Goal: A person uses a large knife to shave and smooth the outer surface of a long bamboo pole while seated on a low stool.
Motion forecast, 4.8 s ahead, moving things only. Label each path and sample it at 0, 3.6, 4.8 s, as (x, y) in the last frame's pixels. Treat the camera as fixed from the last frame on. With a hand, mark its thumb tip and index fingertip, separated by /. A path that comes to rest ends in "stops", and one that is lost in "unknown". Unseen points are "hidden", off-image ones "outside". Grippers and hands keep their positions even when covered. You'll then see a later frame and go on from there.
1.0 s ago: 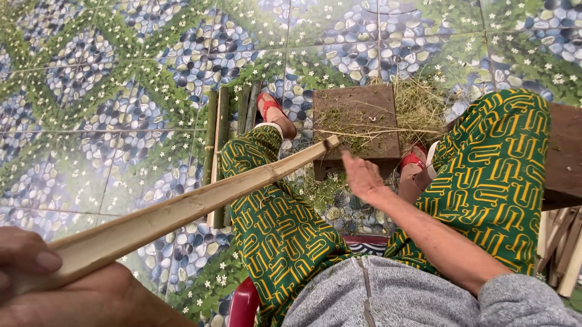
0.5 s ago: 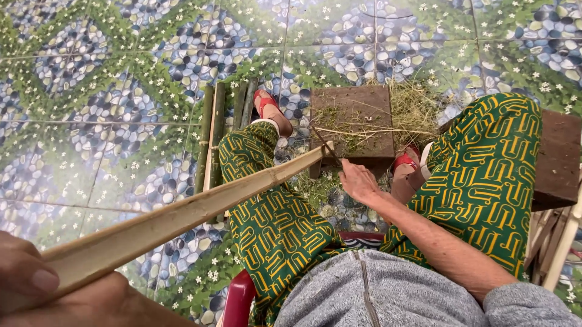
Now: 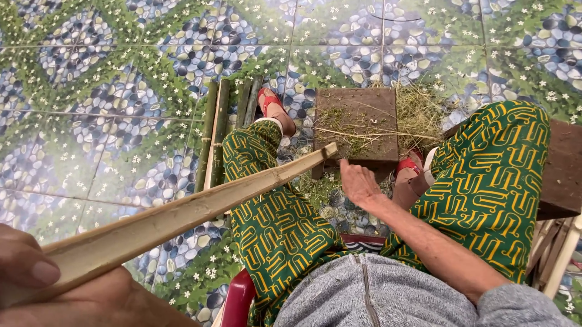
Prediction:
large knife with wooden handle: (340, 165) (349, 162) (328, 172)
left hand: (27, 297)/(48, 263) (21, 279)/(40, 304) (63, 238)/(30, 291)
right hand: (346, 171)/(346, 177) (360, 172)/(357, 178) (331, 173)/(328, 171)

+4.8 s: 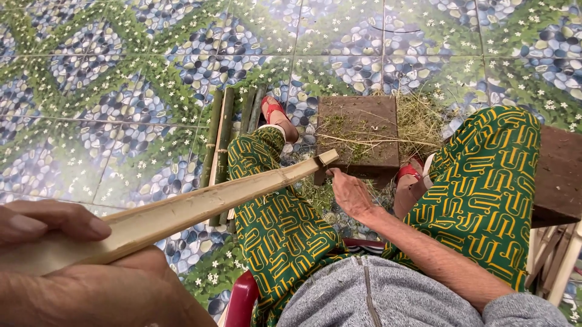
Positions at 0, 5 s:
long split bamboo strip: (186, 209) (204, 216)
left hand: (90, 223)/(57, 272) (53, 290)/(69, 249)
right hand: (333, 177)/(331, 175) (311, 189)/(311, 189)

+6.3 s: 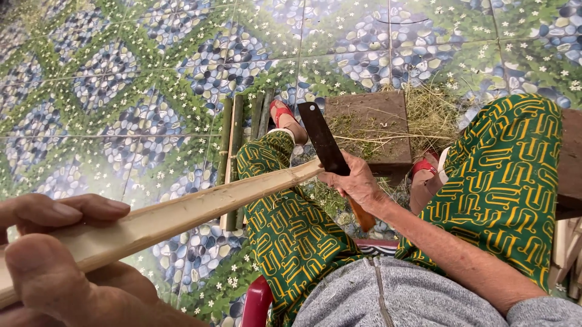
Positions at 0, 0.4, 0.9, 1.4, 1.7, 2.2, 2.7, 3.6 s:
long split bamboo strip: (182, 214) (179, 217) (171, 224) (157, 231) (150, 240) (144, 240) (140, 241) (200, 209)
large knife with wooden handle: (337, 166) (331, 173) (332, 170) (330, 169) (329, 172) (338, 169) (332, 178) (368, 178)
left hand: (14, 239)/(57, 224) (28, 232)/(71, 226) (39, 235)/(86, 228) (42, 261)/(91, 246) (37, 258)/(90, 244) (31, 248)/(89, 240) (20, 242)/(86, 236) (16, 229)/(78, 226)
right hand: (319, 178)/(319, 162) (314, 178)/(317, 164) (315, 177)/(327, 177) (310, 178)/(312, 173) (313, 177)/(319, 167) (322, 179)/(330, 180) (315, 187)/(318, 187) (363, 164)/(360, 165)

